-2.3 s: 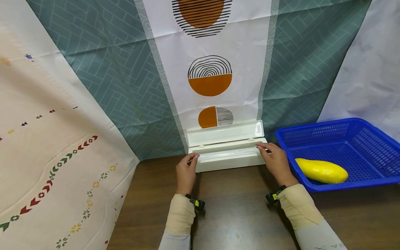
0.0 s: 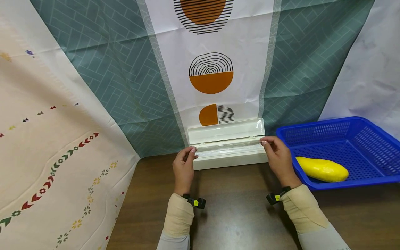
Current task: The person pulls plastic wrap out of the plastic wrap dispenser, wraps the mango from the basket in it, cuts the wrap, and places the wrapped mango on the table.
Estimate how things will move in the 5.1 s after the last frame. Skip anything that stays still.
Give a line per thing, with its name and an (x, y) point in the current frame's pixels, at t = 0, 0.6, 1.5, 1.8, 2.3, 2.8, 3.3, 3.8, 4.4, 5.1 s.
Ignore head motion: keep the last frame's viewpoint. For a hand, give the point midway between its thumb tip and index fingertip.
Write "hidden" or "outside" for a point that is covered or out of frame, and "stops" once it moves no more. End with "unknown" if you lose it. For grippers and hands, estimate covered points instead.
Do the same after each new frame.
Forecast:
left hand: (193, 149) (192, 148) (190, 147) (190, 147) (189, 148) (189, 148) (189, 149) (187, 150) (188, 153) (189, 165)
right hand: (262, 141) (263, 139) (265, 137) (266, 137) (268, 136) (271, 135) (275, 136) (277, 137) (278, 137) (280, 149)

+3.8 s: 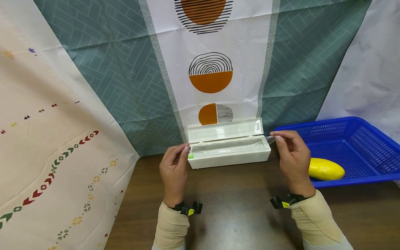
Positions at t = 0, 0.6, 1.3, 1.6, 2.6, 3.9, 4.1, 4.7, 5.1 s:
clear plastic wrap sheet: (229, 144) (230, 146) (231, 152) (232, 159) (235, 173) (236, 188) stops
left hand: (187, 148) (187, 150) (188, 163) (189, 170) (194, 193) (203, 223) (203, 222) (200, 220) (196, 223)
right hand: (275, 135) (276, 136) (278, 148) (280, 155) (283, 184) (276, 211) (276, 213) (277, 215) (280, 214)

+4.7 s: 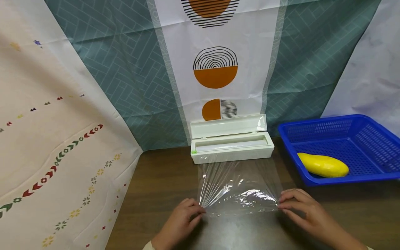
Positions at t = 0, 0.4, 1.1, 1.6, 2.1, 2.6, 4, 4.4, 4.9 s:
left hand: (203, 215) (199, 218) (198, 218) (198, 222) (200, 220) (200, 224) (202, 199) (202, 191) (208, 186)
right hand: (280, 211) (283, 210) (282, 215) (281, 218) (277, 215) (283, 220) (294, 180) (308, 164) (308, 162)

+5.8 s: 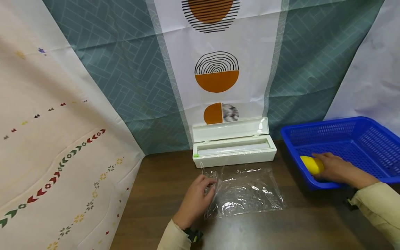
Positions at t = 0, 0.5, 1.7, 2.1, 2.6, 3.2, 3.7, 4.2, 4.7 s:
yellow mango: (321, 167) (319, 166) (315, 160) (316, 156) (308, 154) (288, 155) (272, 161) (255, 171) (244, 177)
left hand: (214, 185) (216, 184) (214, 183) (215, 183) (217, 183) (220, 180) (222, 176) (224, 167) (226, 168)
right hand: (314, 166) (315, 167) (312, 157) (312, 153) (302, 151) (282, 154) (266, 161) (250, 171) (241, 179)

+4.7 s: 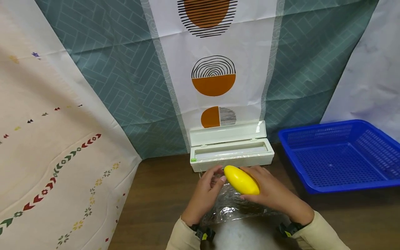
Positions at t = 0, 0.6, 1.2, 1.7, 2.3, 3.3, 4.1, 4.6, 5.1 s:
yellow mango: (242, 181) (237, 186) (236, 185) (233, 178) (233, 176) (233, 179) stops
left hand: (223, 172) (229, 178) (230, 182) (224, 177) (221, 177) (216, 178) (216, 181) (215, 180) (209, 177)
right hand: (239, 183) (234, 188) (237, 186) (243, 178) (245, 175) (246, 177) (244, 178) (245, 178) (248, 175)

